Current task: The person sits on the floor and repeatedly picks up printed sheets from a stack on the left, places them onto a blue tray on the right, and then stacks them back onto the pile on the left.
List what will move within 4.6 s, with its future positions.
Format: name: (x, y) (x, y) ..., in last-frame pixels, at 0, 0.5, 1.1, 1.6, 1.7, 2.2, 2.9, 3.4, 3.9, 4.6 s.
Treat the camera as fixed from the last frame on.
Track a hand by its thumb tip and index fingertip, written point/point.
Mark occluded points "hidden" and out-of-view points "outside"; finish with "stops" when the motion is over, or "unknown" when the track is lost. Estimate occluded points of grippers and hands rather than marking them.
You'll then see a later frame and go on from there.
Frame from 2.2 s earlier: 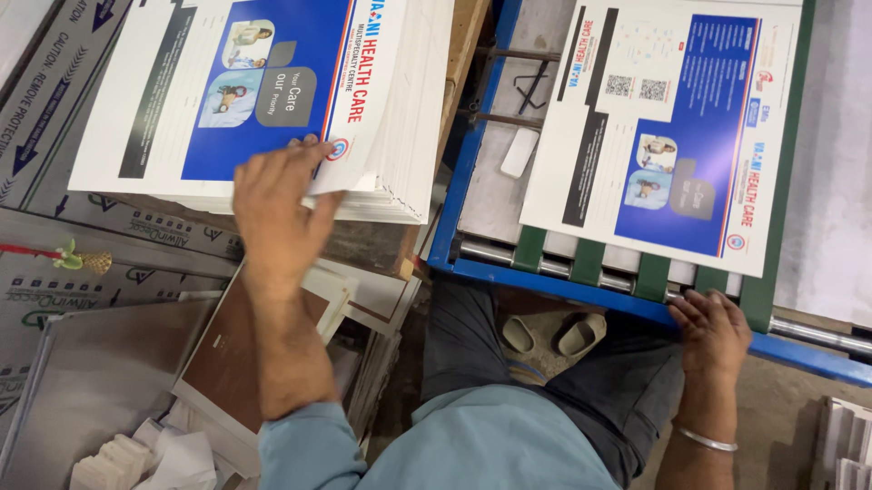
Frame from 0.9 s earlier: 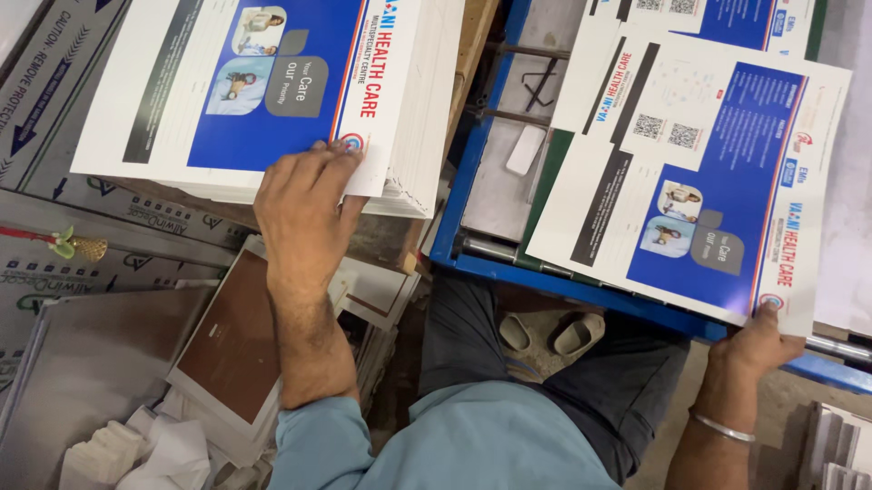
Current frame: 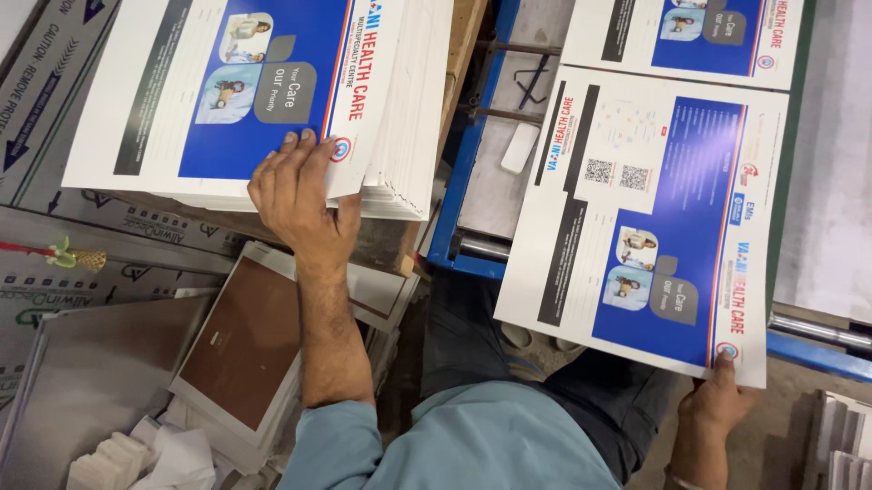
printed health care sheet: (647, 220) (668, 185) (676, 117) (676, 117) (676, 117) (676, 117) (676, 117) (676, 117) (676, 117) hidden
printed health care sheet: (234, 87) (238, 85) (239, 84) (240, 99) (334, 120) (558, 151) (660, 213) (650, 227) (658, 191) (685, 35)
printed health care sheet: hidden hidden hidden hidden (115, 93) (115, 93) (232, 85) (239, 79) (235, 86) (230, 86)
left hand: (356, 179)/(329, 140) (358, 180)/(331, 142) (357, 179)/(331, 143) (340, 193)/(343, 144) (439, 244)/(444, 187) (429, 251)/(399, 191) (339, 172)/(326, 150) (349, 176)/(328, 152) (356, 184)/(332, 156) (339, 187)/(320, 149)
right hand: (725, 351)/(738, 338) (732, 295)/(744, 280) (731, 299)/(719, 298) (645, 266)/(627, 248) (608, 267)/(589, 234) (687, 244)/(700, 225) (742, 336)/(751, 327) (724, 359)/(736, 347) (737, 298)/(749, 284) (716, 315)/(713, 308)

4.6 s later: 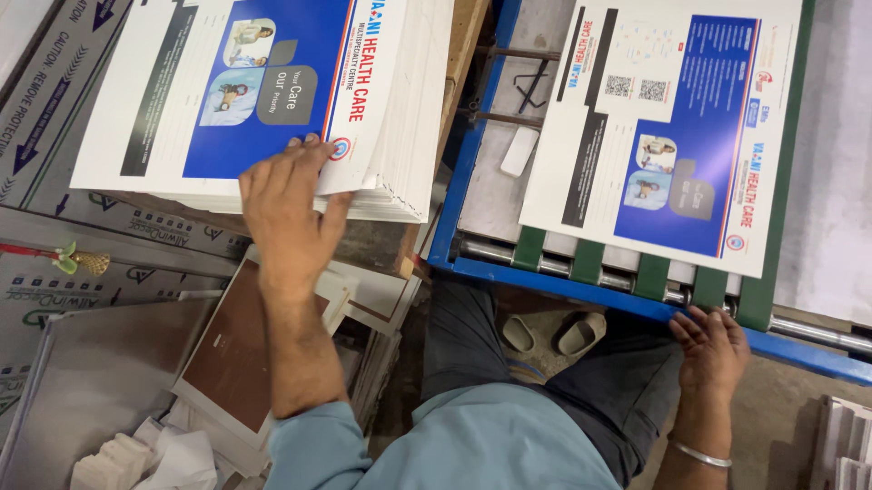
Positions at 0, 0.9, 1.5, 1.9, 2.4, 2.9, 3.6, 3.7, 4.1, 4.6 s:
printed health care sheet: (238, 84) (497, 136) (678, 177) (652, 225) (651, 207) (656, 163) (668, 106) stops
printed health care sheet: hidden (218, 91) (240, 92) (247, 85) (250, 87) (242, 87) (237, 88) (211, 88) (400, 118) (637, 138)
printed health care sheet: hidden hidden hidden hidden hidden hidden hidden (326, 113) (326, 113) (233, 86)
left hand: (344, 183)/(325, 145) (494, 308)/(480, 244) (349, 190)/(335, 148) (337, 155)/(329, 141) (353, 177)/(335, 148) (354, 176)/(334, 149) (313, 175)/(305, 137) (269, 142)/(266, 123) (539, 295)/(535, 228) (360, 192)/(343, 138)
right hand: (718, 313)/(714, 306) (649, 230)/(657, 206) (766, 294)/(779, 279) (736, 353)/(749, 339) (735, 336)/(748, 320) (740, 280)/(746, 270) (725, 292)/(714, 285) (718, 274)/(704, 263) (583, 237)/(575, 201) (745, 255)/(761, 241)

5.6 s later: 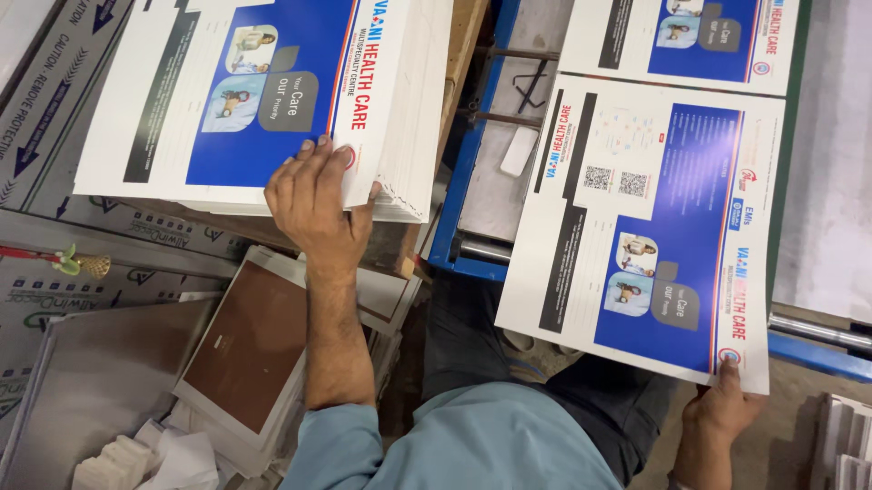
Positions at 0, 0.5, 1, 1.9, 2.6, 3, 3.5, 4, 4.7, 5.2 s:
printed health care sheet: (644, 229) (656, 188) (687, 30) (687, 30) (687, 30) (687, 30) (687, 30) (687, 30) (687, 30) hidden
printed health care sheet: (243, 93) (239, 94) (239, 94) (432, 150) (665, 183) (647, 220) (643, 231) (661, 198) (676, 25) (676, 25)
printed health care sheet: hidden hidden hidden (168, 99) (235, 97) (231, 95) (237, 87) (237, 91) (232, 88) (405, 131)
left hand: (376, 179)/(342, 152) (380, 185)/(343, 153) (358, 202)/(341, 155) (518, 319)/(504, 247) (354, 198)/(335, 158) (345, 174)/(329, 145) (350, 174)/(332, 147) (351, 178)/(332, 151) (314, 168)/(307, 138) (538, 305)/(534, 246)
right hand: (729, 356)/(742, 340) (738, 297)/(750, 287) (733, 305)/(725, 303) (610, 235)/(603, 209) (771, 300)/(783, 275) (747, 343)/(761, 331) (735, 352)/(745, 338) (737, 296)/(743, 285) (695, 303)/(685, 293) (572, 245)/(563, 213)

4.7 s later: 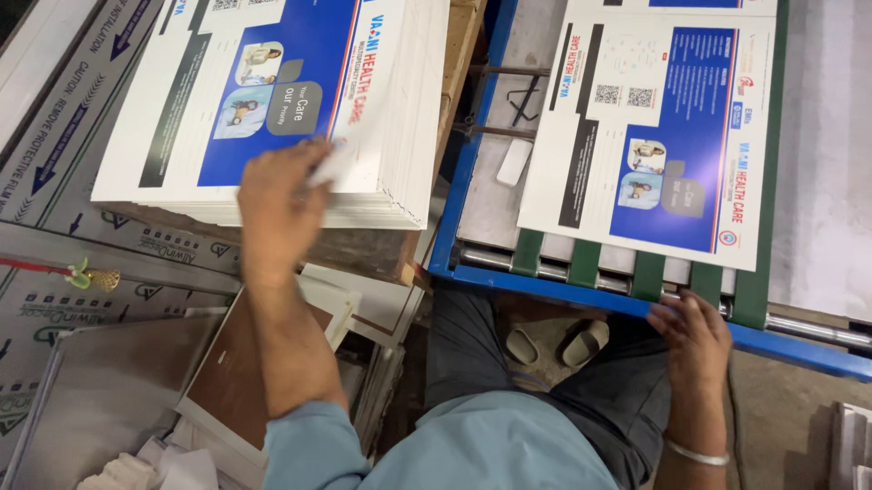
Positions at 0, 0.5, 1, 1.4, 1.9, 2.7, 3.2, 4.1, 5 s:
printed health care sheet: (248, 95) (403, 123) (630, 152) (645, 185) (625, 227) (632, 168) (634, 31) stops
printed health care sheet: hidden (177, 106) (242, 97) (253, 97) (255, 91) (253, 100) (249, 106) (544, 140) (624, 189)
left hand: (322, 168)/(316, 141) (534, 294)/(529, 237) (365, 192)/(345, 148) (359, 181)/(347, 152) (372, 178)/(347, 150) (373, 184)/(347, 156) (352, 181)/(335, 145) (413, 222)/(385, 163) (346, 168)/(339, 137)
right hand: (692, 301)/(682, 293) (567, 241)/(559, 211) (740, 263)/(757, 255) (751, 304)/(767, 293) (726, 365)/(737, 354) (735, 288)/(744, 276) (721, 309)/(716, 305) (687, 242)/(701, 225) (737, 323)/(747, 308)

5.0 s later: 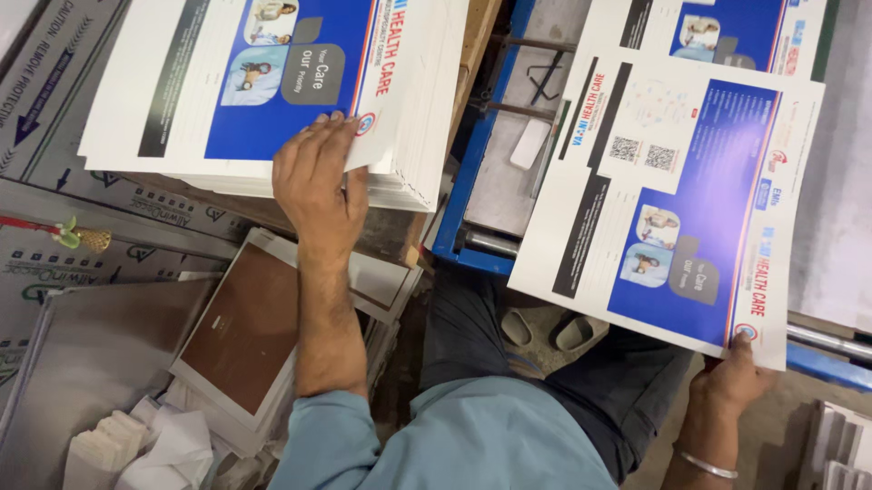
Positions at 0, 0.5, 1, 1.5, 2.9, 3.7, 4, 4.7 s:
printed health care sheet: (670, 204) (671, 230) (673, 192) (713, 34) stops
printed health care sheet: (252, 75) (262, 71) (257, 73) (260, 76) (696, 189) (647, 248) (658, 224) (670, 165)
left hand: (360, 155)/(354, 120) (362, 156)/(352, 121) (361, 158)/(355, 123) (355, 164)/(355, 125) (374, 174)/(359, 135) (383, 171)/(355, 128) stops
right hand: (746, 331)/(758, 316) (729, 369)/(741, 354) (742, 304)/(752, 292) (742, 318)/(734, 314) (768, 313)/(787, 296) (723, 378)/(736, 366) (730, 354)/(744, 342) (748, 290)/(749, 281)

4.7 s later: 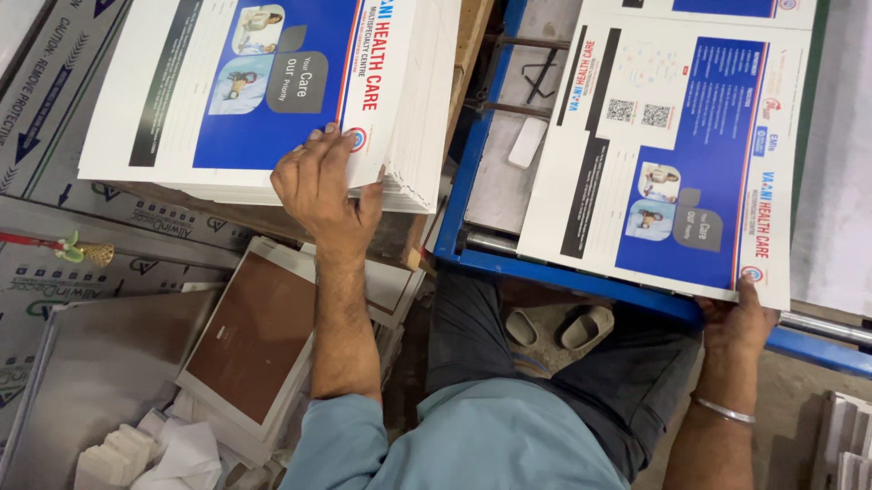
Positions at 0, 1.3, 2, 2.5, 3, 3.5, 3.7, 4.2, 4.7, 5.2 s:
printed health care sheet: (665, 157) (690, 30) (690, 30) (690, 30) (690, 30) hidden hidden hidden hidden hidden
printed health care sheet: (249, 82) (521, 149) (658, 188) (655, 219) (663, 181) (668, 146) (684, 124) stops
printed health care sheet: hidden (224, 92) (251, 93) (251, 79) (251, 83) (250, 81) (251, 85) (423, 128) (630, 131) (675, 199)
printed health care sheet: hidden hidden hidden hidden hidden hidden hidden (175, 89) (175, 89) (254, 83)
left hand: (378, 176)/(351, 135) (505, 333)/(495, 259) (360, 166)/(344, 133) (367, 161)/(343, 132) (368, 162)/(342, 136) (366, 161)/(339, 130) (335, 166)/(329, 125) (541, 276)/(551, 219) (385, 182)/(353, 128) (352, 148)/(344, 127)
right hand: (747, 278)/(747, 269) (692, 232)/(698, 203) (769, 315)/(778, 298) (739, 365)/(750, 349) (751, 307)/(763, 290) (754, 296)/(742, 294) (737, 304)/(729, 299) (588, 255)/(572, 220) (729, 261)/(747, 244) (752, 325)/(764, 313)

